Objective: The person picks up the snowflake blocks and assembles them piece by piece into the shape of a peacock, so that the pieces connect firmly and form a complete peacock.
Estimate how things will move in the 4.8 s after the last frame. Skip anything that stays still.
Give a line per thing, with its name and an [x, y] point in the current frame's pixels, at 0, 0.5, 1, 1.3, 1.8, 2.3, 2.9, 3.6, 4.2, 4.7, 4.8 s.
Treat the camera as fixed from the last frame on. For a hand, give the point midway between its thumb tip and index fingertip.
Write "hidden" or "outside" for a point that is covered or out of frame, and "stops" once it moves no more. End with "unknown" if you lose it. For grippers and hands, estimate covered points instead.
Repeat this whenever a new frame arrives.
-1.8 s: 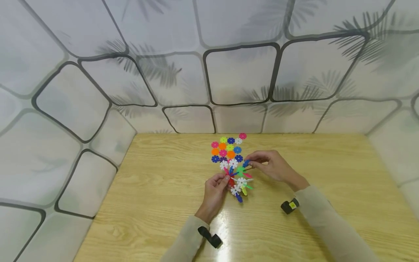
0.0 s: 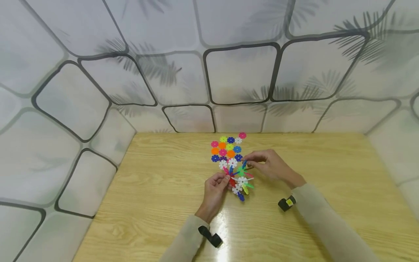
right hand: [245, 161] [233, 158] [230, 163] [227, 158] [223, 166] [232, 142] [243, 161] [249, 159] [245, 164] stops

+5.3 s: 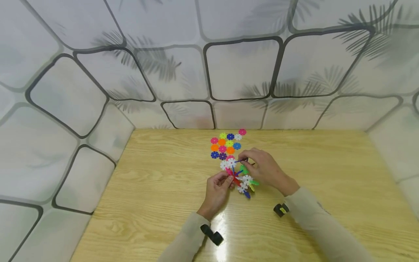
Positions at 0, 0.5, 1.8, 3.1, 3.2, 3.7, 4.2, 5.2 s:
multicolored snowflake block peacock assembly: [239, 178] [239, 178] [229, 182] [230, 185] stops
dark blue snowflake block: [240, 161] [238, 160] [232, 165] [232, 170] [233, 171] [236, 173] stops
pink snowflake block: [230, 157] [230, 157] [230, 157] [230, 157] [230, 157] [230, 159] [234, 158] [236, 166]
left hand: [234, 177] [235, 178] [223, 166] [224, 169] stops
right hand: [239, 162] [237, 162] [232, 167] [231, 169] [231, 161] [231, 163] [234, 160] [238, 167]

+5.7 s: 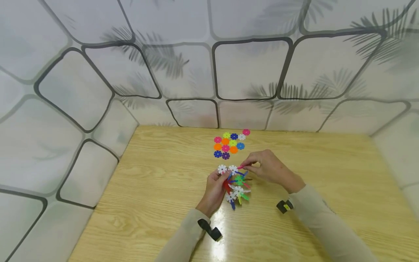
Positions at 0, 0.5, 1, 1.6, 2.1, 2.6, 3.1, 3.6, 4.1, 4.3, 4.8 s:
multicolored snowflake block peacock assembly: [234, 185] [233, 186] [232, 188] [232, 189] [233, 189] [234, 185] [241, 179] [242, 180] [241, 179] [240, 181] [235, 183]
dark blue snowflake block: [240, 173] [239, 174] [239, 176] [239, 177] [239, 176] [238, 171] [243, 164] [246, 167] [246, 166] [243, 168] [241, 169]
right hand: [242, 169] [240, 170] [239, 172] [240, 172] [239, 173] [236, 166] [243, 156] [254, 158] [247, 163] [246, 164] [237, 172]

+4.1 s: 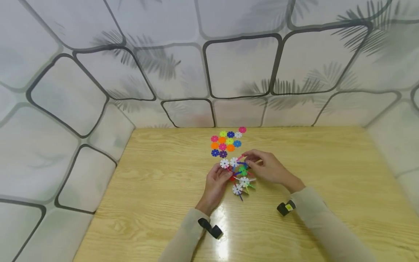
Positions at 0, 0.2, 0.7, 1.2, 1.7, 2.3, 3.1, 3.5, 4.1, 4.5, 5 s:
pink snowflake block: [241, 158] [238, 160] [233, 161] [235, 161] [241, 155] [242, 157] [250, 158] [252, 163] hidden hidden hidden
joined white and light blue snowflake blocks: [234, 162] [231, 165] [228, 165] [232, 168] [236, 163] [239, 167] [241, 161] [245, 164] [246, 165] [245, 167] [244, 168]
left hand: [230, 169] [231, 168] [228, 166] [232, 171] [234, 177] [228, 171] [229, 167] [229, 167] [229, 168] [230, 170] [230, 173]
right hand: [243, 160] [243, 161] [234, 169] [238, 167] [242, 162] [243, 163] [242, 163] [239, 166] [240, 170] [239, 173] [238, 174]

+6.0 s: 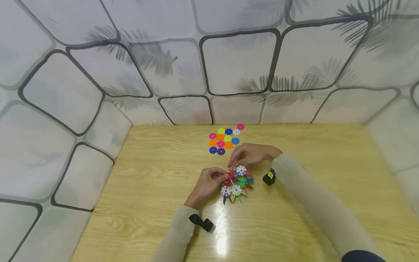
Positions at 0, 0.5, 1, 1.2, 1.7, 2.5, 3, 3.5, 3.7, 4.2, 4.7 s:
dark blue snowflake block: hidden hidden hidden hidden hidden [240, 164] [241, 162] [241, 160] [246, 155] [277, 179] [271, 183]
pink snowflake block: [248, 172] [249, 173] [248, 172] [248, 172] [247, 171] [242, 161] [241, 159] [240, 156] [244, 151] [276, 176] [266, 176]
joined white and light blue snowflake blocks: [241, 170] [241, 170] [241, 172] [240, 173] [239, 169] [235, 162] [235, 161] [234, 157] [237, 152] [269, 178] [259, 179]
light blue snowflake block: [249, 180] [250, 182] [249, 182] [249, 183] [249, 179] hidden hidden hidden [247, 170] stops
right hand: [232, 166] [232, 167] [231, 171] [230, 172] [237, 158] [239, 166] [241, 166] [241, 162] [243, 159] [275, 182] [266, 184]

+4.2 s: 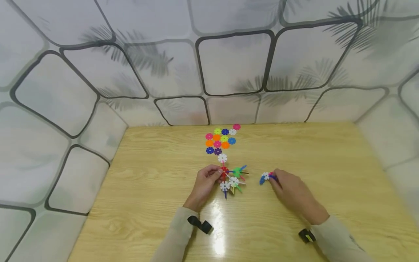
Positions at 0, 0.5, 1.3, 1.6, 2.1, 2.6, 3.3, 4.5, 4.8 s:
dark blue snowflake block: [273, 177] [267, 181] [273, 188] [273, 188] [273, 188] [273, 188] [273, 188] [273, 187] [256, 166]
pink snowflake block: [272, 174] [262, 174] [259, 174] [257, 159] [248, 163] [246, 165] [245, 168] stops
joined white and light blue snowflake blocks: [265, 176] [256, 177] [249, 175] [248, 162] [240, 166] stops
light blue snowflake block: [244, 168] [243, 168] [245, 173] [246, 175] [246, 174] [246, 174] [246, 173] [247, 174] [246, 176]
right hand: [271, 180] [262, 182] [252, 175] [250, 163] [239, 167] [235, 168] [242, 162] [270, 187] [259, 168]

